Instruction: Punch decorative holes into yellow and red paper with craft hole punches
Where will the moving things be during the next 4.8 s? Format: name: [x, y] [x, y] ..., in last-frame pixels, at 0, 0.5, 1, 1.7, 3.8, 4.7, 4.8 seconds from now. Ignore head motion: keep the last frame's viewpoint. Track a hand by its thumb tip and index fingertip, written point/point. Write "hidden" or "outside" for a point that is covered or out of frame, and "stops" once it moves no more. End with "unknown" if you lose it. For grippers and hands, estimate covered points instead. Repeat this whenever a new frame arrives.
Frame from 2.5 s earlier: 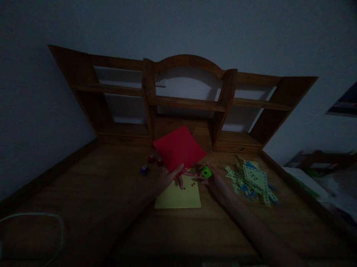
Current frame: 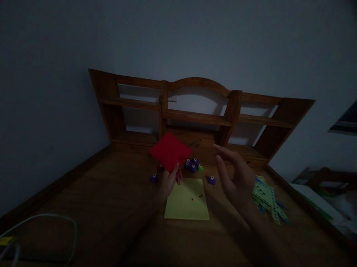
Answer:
red paper sheet: hidden [172, 148] [184, 151] [195, 157] [154, 151] [180, 148] [184, 150]

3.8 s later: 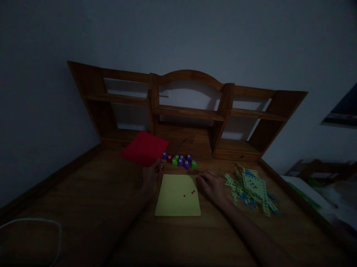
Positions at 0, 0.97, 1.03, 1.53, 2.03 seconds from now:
red paper sheet: [144, 149] [171, 145] [175, 147] [174, 149] [170, 148]
left hand: [161, 160]/[161, 162] [167, 161]/[168, 173] stops

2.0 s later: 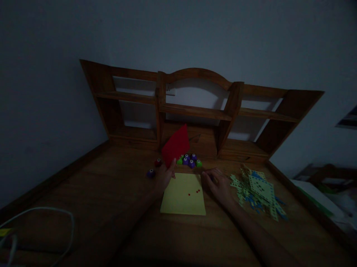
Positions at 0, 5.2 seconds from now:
red paper sheet: [176, 146] [122, 155]
left hand: [175, 161]/[174, 173] [140, 154]/[150, 161]

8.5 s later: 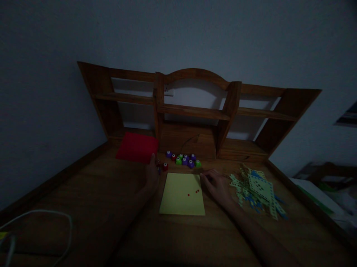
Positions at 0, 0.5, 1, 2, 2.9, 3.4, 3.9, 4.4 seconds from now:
red paper sheet: hidden [136, 149] [141, 149] [157, 143] [174, 149] [184, 156] [183, 154] [181, 153]
red craft hole punch: [173, 158] [173, 158] [173, 158] hidden [211, 169] [204, 175] stops
right hand: [205, 176]/[203, 178] [193, 164]/[191, 164] [178, 159]/[175, 153] unknown

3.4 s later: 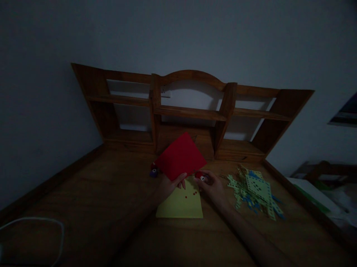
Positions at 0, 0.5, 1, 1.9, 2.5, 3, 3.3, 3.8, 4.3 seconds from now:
right hand: [197, 179]/[199, 173] [197, 181]/[199, 173] [197, 180]/[200, 173] [196, 180]/[198, 173] [194, 184]/[196, 176] [194, 184]/[196, 176] [194, 185]/[197, 177] [195, 182]/[197, 179] [196, 181]/[198, 182]

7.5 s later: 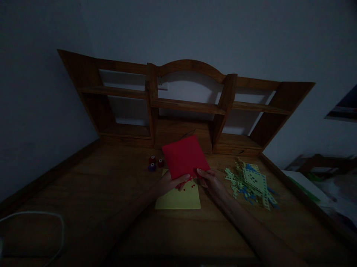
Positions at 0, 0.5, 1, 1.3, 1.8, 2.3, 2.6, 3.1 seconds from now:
right hand: [198, 170]/[203, 180] [198, 170]/[199, 177] [195, 173]/[194, 172] stops

